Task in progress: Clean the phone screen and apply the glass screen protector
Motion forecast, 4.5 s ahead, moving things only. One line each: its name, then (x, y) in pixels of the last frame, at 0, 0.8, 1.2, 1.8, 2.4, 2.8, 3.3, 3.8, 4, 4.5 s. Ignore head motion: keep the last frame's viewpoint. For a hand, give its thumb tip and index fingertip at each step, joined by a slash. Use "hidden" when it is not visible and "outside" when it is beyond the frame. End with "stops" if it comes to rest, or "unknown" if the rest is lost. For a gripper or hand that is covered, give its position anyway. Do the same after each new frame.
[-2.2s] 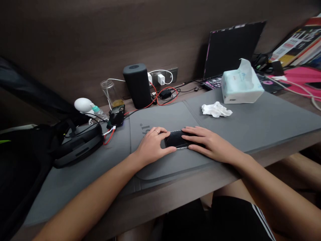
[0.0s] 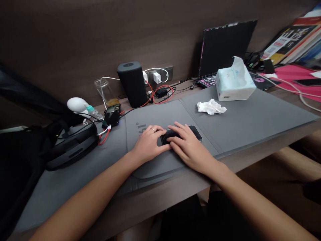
crumpled white tissue: (211, 107) (211, 107) (202, 109) (197, 137) (168, 139) (177, 140) (179, 141) (183, 142) stops
left hand: (171, 144)/(169, 134) (171, 145)/(168, 133) (171, 145)/(168, 133) (171, 146)/(169, 133) (169, 145)/(169, 135) (172, 143)/(170, 133) (170, 141)/(170, 133) (169, 146)/(181, 140) stops
right hand: (173, 144)/(167, 143) (201, 133)/(194, 133) (204, 110)/(200, 110) (202, 140)/(194, 142) (170, 143)/(167, 145) (182, 145)/(175, 139) (181, 156)/(173, 142) (180, 161)/(176, 140) (181, 162)/(176, 140) (181, 164)/(177, 143)

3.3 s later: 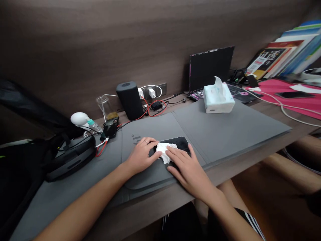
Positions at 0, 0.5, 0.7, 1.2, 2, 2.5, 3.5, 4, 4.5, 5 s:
crumpled white tissue: (165, 151) (168, 152) (169, 152) (169, 151) (170, 153) (171, 154) (168, 154) (171, 149) (174, 145) (174, 143)
left hand: (160, 151)/(161, 144) (159, 156)/(169, 150) (157, 156)/(169, 151) (161, 155)/(168, 150) (162, 156)/(168, 149) (161, 155)/(167, 150) (157, 151)/(160, 145) (161, 156)/(161, 144) (161, 155)/(161, 142) (161, 156)/(161, 141)
right hand: (169, 166)/(162, 152) (168, 171)/(164, 150) (169, 171)/(164, 150) (169, 173)/(165, 153) (170, 177)/(167, 151) (169, 176)/(164, 156) (165, 181)/(163, 155) (169, 168)/(168, 150) (160, 167)/(162, 146) (162, 159)/(164, 148)

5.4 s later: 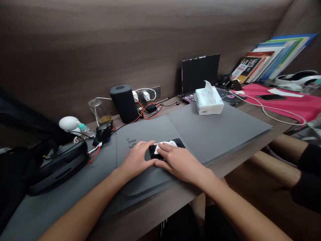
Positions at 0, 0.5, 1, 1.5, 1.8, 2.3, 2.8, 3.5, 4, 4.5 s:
crumpled white tissue: (165, 145) (179, 143) (177, 143) (167, 144) (161, 146) (174, 146) (170, 147) (165, 148) (172, 145) (172, 147)
right hand: (155, 162)/(156, 152) (175, 156)/(170, 147) (175, 154)/(171, 148) (164, 152)/(163, 151) (165, 155)/(154, 152) (178, 153)/(168, 151) (173, 155)/(163, 151) (172, 155)/(160, 156) (178, 151)/(166, 152) (175, 151)/(168, 152)

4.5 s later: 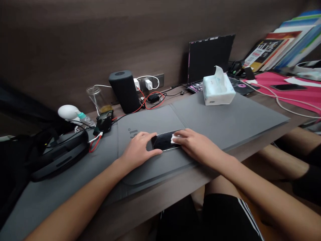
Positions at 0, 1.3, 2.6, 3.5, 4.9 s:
crumpled white tissue: (176, 139) (164, 140) (174, 137) (165, 141) (169, 140)
left hand: (160, 150)/(157, 134) (160, 149)/(157, 134) (160, 149)/(157, 133) (159, 150)/(157, 127) (160, 149)/(157, 132)
right hand: (179, 143)/(172, 143) (168, 143)/(163, 145) (177, 141)/(170, 142) (168, 144)/(162, 145) (172, 146)/(164, 145)

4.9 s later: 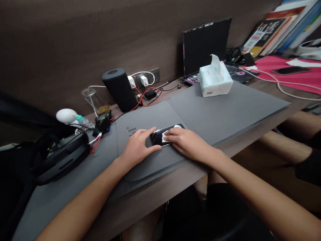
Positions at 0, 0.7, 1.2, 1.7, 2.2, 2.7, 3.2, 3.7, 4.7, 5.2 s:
crumpled white tissue: (168, 135) (179, 131) (158, 137) (176, 130) (176, 130) (166, 135) (176, 131) (154, 138) (152, 137) (184, 130)
right hand: (170, 141)/(163, 141) (187, 134)/(174, 136) (164, 143)/(155, 145) (184, 132)/(172, 135) (181, 132)/(172, 135) (172, 136)/(165, 139) (182, 132)/(174, 137) (159, 141)/(151, 143) (157, 140)/(150, 141) (188, 138)/(178, 134)

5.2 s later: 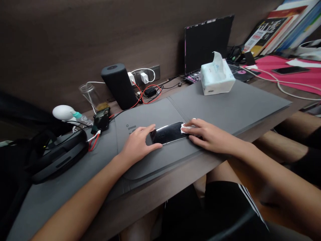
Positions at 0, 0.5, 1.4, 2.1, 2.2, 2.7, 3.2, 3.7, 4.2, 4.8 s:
crumpled white tissue: (186, 128) (180, 132) (154, 136) (184, 128) (183, 129) (182, 128) (160, 135) (161, 135) (189, 114) (199, 111)
right hand: (189, 136)/(179, 132) (185, 136)/(174, 137) (156, 143)/(150, 143) (187, 136)/(178, 132) (185, 138)/(177, 134) (186, 136)/(177, 133) (161, 145)/(156, 142) (160, 145)/(155, 140) (187, 119)/(182, 119) (107, 130)/(104, 126)

